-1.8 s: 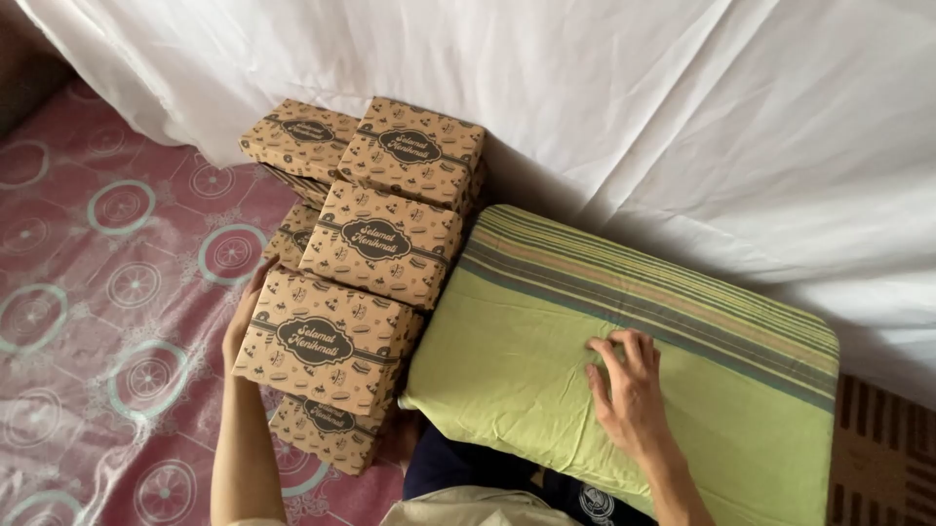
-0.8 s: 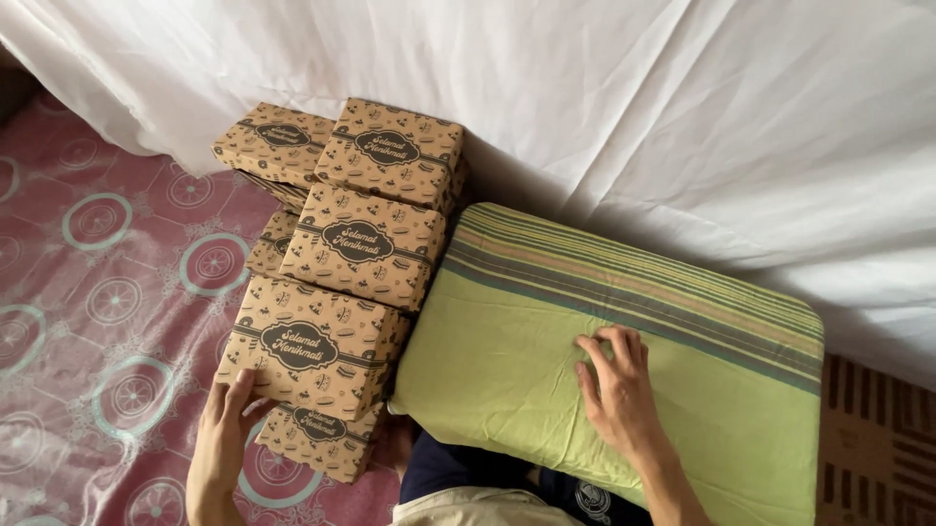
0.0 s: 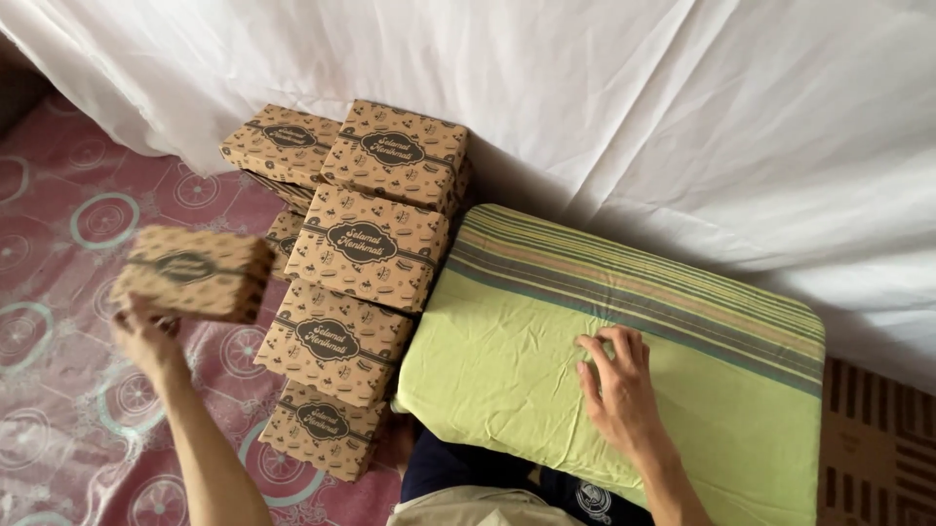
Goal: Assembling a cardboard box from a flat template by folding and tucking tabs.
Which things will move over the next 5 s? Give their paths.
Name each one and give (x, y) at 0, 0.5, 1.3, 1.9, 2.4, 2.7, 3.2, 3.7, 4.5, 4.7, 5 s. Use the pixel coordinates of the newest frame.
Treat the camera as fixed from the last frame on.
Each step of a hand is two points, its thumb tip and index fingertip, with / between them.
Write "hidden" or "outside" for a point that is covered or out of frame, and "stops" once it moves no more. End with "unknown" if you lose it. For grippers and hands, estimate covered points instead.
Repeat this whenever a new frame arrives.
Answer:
printed brown cardboard box: (190, 270) (279, 233) (275, 234) stops
left hand: (126, 297)/(132, 299) (248, 250)/(254, 256) (245, 247)/(247, 253) (246, 249)/(245, 254) (208, 287)/(227, 273) (289, 304)/(263, 266) (292, 227)/(291, 205) (288, 163)/(244, 143) (324, 173)/(244, 151) (322, 171)/(251, 150) (319, 166)/(250, 150)

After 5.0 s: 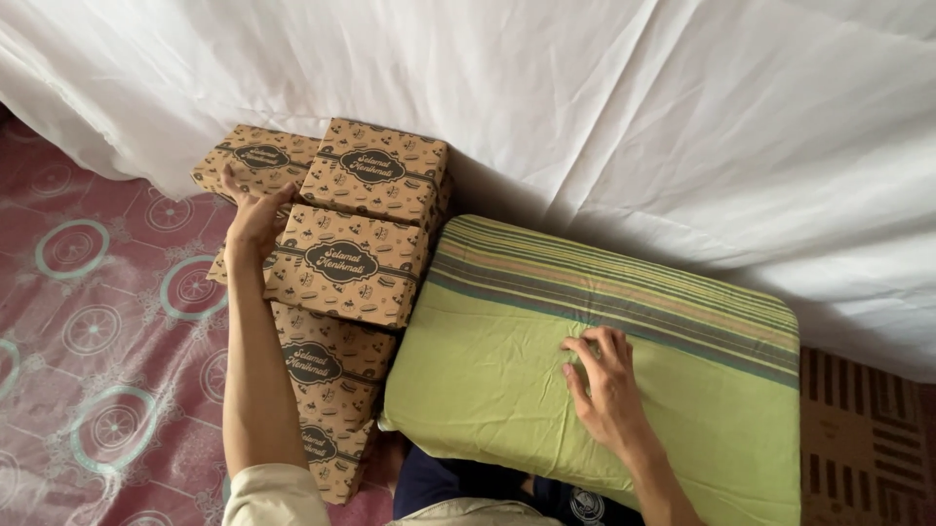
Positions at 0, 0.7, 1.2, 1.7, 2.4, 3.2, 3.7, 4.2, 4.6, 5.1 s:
flat cardboard box template: (857, 446) (857, 446) (857, 446) (857, 446) (857, 446) outside outside outside (709, 366) (631, 389)
left hand: (291, 188)/(219, 176) (271, 185)/(190, 183) (283, 194)/(218, 182) (215, 197)/(182, 182) (558, 341)/(571, 330) (554, 335)/(560, 322) (549, 334)/(559, 327) (549, 330)/(550, 293) (517, 301)/(520, 263) (532, 315)/(524, 273)
right hand: (566, 366)/(562, 350) (564, 366)/(562, 350) (563, 369)/(560, 351) (631, 385)/(630, 360) (772, 490)/(790, 474) outside/(864, 510) unknown

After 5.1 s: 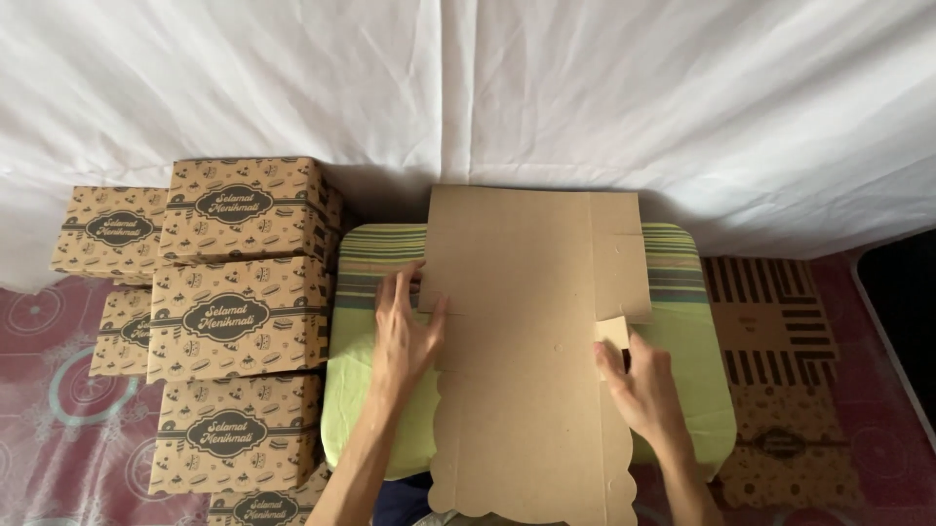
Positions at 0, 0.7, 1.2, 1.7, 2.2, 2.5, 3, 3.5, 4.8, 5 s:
flat cardboard box template: (535, 348) (548, 368) (540, 376) (538, 367) (533, 355) (532, 355) (535, 359) (539, 360) (528, 361) (529, 363)
left hand: (443, 299)/(423, 260) (444, 334)/(450, 266) (489, 333)/(489, 273) (528, 329)/(510, 278) (534, 324)/(497, 269) (541, 323)/(496, 268) (456, 235)/(420, 208) (458, 234)/(449, 195) (518, 271)/(501, 221) (519, 273)/(497, 222)
right hand: (595, 349)/(618, 376) (633, 361)/(660, 283) (582, 351)/(595, 284) (543, 351)/(549, 279) (536, 335)/(539, 295) (537, 335)/(534, 296) (591, 299)/(625, 252) (611, 242)/(618, 206) (531, 265)/(554, 217) (532, 261)/(553, 215)

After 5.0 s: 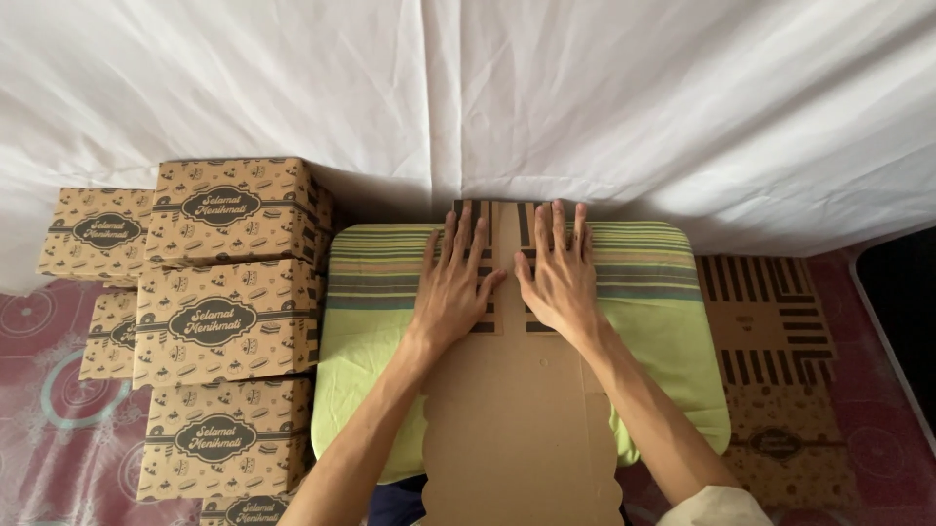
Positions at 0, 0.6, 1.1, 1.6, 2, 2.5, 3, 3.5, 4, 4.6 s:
left hand: (506, 270)/(483, 219) (454, 239)/(428, 189) (463, 401)/(408, 353) (450, 400)/(433, 346) (479, 397)/(423, 337) (505, 405)/(461, 336) (512, 415)/(481, 344) (515, 404)/(495, 342) (447, 391)/(429, 325) (440, 459)/(464, 417)
right hand: (520, 257)/(541, 211) (638, 323)/(643, 278) (583, 407)/(610, 365) (599, 421)/(614, 374) (561, 421)/(615, 340) (534, 416)/(587, 336) (520, 413)/(548, 337) (512, 403)/(535, 342) (572, 406)/(585, 342) (603, 404)/(614, 363)

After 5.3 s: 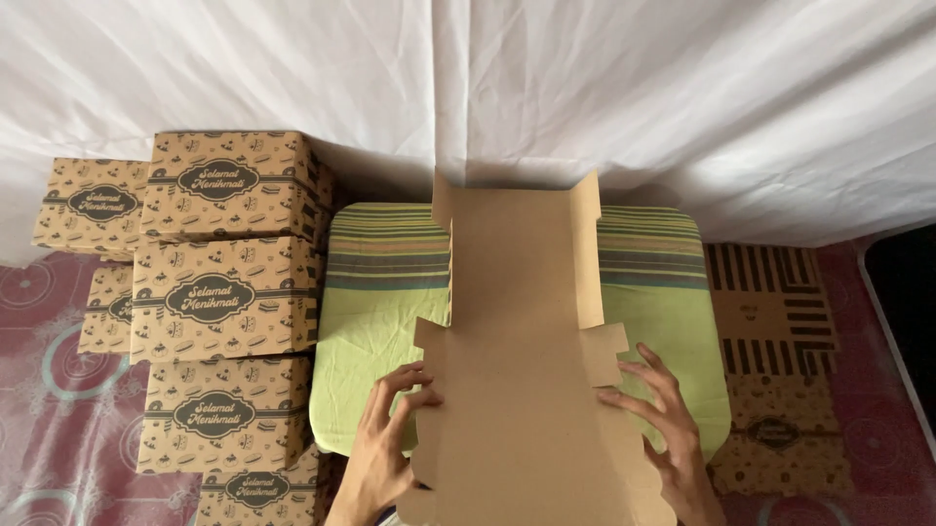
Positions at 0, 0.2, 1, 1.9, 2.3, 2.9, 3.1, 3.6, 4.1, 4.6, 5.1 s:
flat cardboard box template: (519, 351) (523, 348) (525, 367) (518, 334) (507, 372) (508, 346) (505, 347) (502, 343) (507, 341) (509, 345) (507, 352)
left hand: (449, 447)/(441, 407) (451, 437)/(435, 391) (454, 409)/(449, 385) (454, 373)/(432, 370) (419, 418)/(426, 381) (417, 356)/(439, 332) (397, 345)/(422, 325) (437, 229)/(405, 196) (414, 245)/(420, 185) (424, 238)/(417, 206) (440, 238)/(436, 214)
right hand: (632, 437)/(595, 402) (626, 382)/(612, 373) (666, 431)/(617, 396) (581, 373)/(585, 367) (613, 395)/(592, 361) (611, 350)/(591, 317) (612, 336)/(596, 314) (579, 241)/(599, 196) (594, 244)/(605, 192) (588, 236)/(603, 211) (582, 250)/(597, 236)

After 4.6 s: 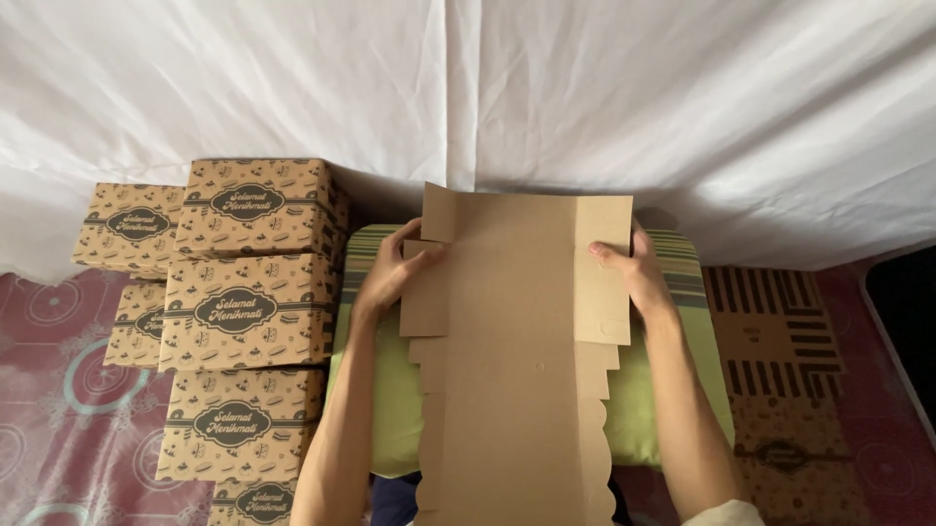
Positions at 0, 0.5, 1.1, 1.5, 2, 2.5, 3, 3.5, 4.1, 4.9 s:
flat cardboard box template: (512, 357) (510, 363) (509, 369) stops
left hand: (433, 254)/(426, 225) (447, 254)/(444, 232) (445, 262)/(449, 255) (444, 259)/(452, 263) (443, 257)/(452, 266) (426, 251)/(443, 257) (450, 262)/(448, 235) (452, 266)/(456, 255) (493, 281)/(501, 246) (434, 281)/(412, 229)
right hand: (586, 252)/(600, 230) (580, 266)/(594, 254) (599, 274)/(598, 254) (592, 270)/(580, 272) (551, 217)/(534, 215) (482, 285)/(500, 279) (528, 261)/(541, 255) (532, 259)/(540, 244) (539, 274)/(548, 259) (621, 266)/(623, 255)

